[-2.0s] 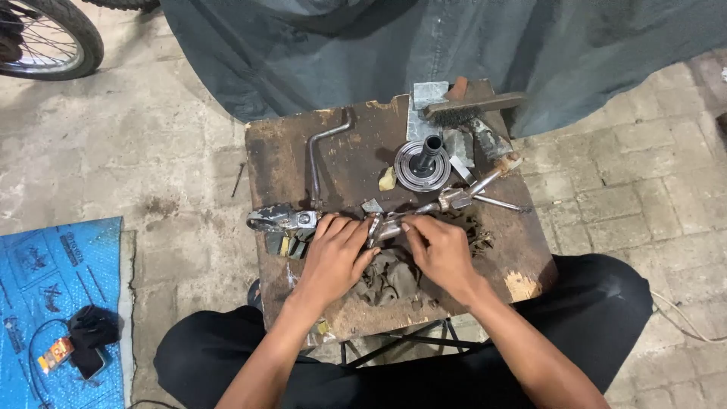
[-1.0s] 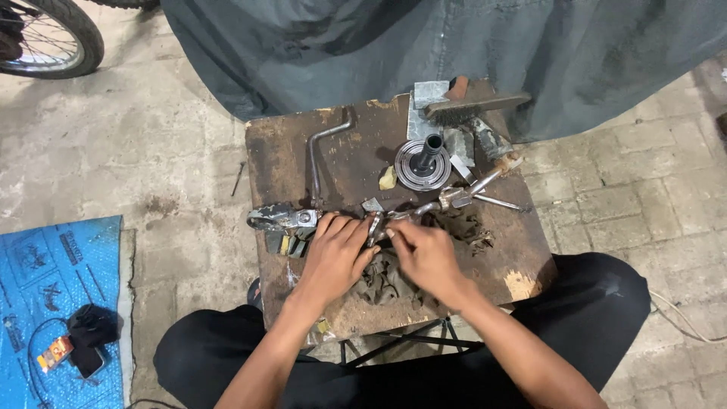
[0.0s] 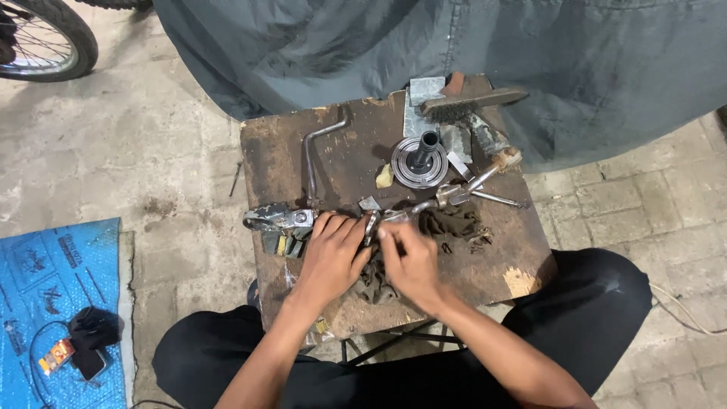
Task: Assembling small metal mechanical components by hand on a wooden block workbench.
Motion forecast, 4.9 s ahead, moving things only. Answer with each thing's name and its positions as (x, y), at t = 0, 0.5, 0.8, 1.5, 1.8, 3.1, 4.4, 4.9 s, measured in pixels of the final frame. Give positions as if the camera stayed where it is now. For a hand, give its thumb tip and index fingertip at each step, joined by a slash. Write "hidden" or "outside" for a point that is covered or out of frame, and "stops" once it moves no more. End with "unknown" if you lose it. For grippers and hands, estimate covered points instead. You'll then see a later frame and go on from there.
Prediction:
right hand: (379, 233)/(374, 231) (383, 225)/(379, 225) (379, 229)/(374, 228) (378, 231)/(373, 231) (380, 230)/(374, 230) (379, 228)/(372, 229) (383, 218)/(376, 218) (378, 230)/(372, 231)

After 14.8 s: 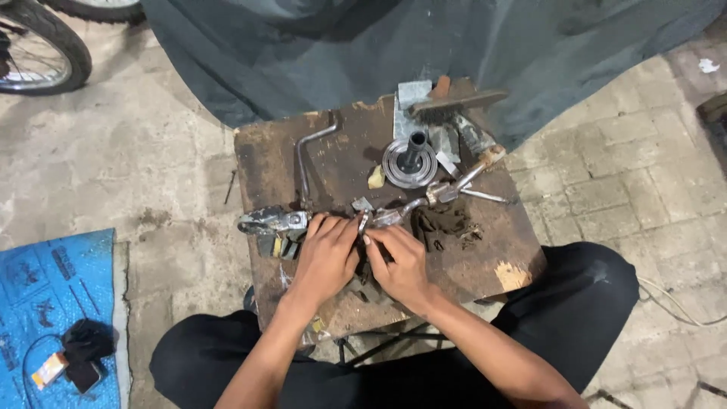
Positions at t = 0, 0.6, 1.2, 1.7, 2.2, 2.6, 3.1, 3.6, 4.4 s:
left hand: (356, 243)/(362, 220) (357, 244)/(360, 220) (359, 246)/(361, 221) (364, 246)/(362, 219) (367, 232)/(359, 223) (353, 226)/(357, 225) (356, 248)/(361, 223) stops
right hand: (364, 234)/(360, 236) (368, 236)/(365, 239) (382, 238)/(381, 235) (382, 235)/(384, 236) (382, 239)/(378, 228) (377, 240)/(374, 233) (367, 238)/(361, 235) (367, 239)/(365, 239) (372, 238)/(374, 256)

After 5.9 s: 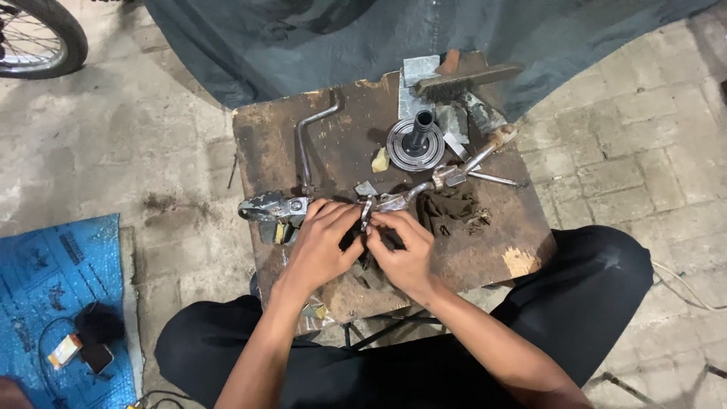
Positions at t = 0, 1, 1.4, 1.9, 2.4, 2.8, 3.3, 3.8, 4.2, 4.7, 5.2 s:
right hand: (370, 224)/(371, 217) (369, 226)/(365, 226) (367, 228)/(363, 230) (368, 230)/(364, 232) (367, 231)/(361, 234) (379, 223)/(375, 224) (374, 221)/(372, 220) (372, 209)/(368, 207) (365, 216)/(363, 217) (367, 214)/(367, 215) (368, 213)/(369, 214)

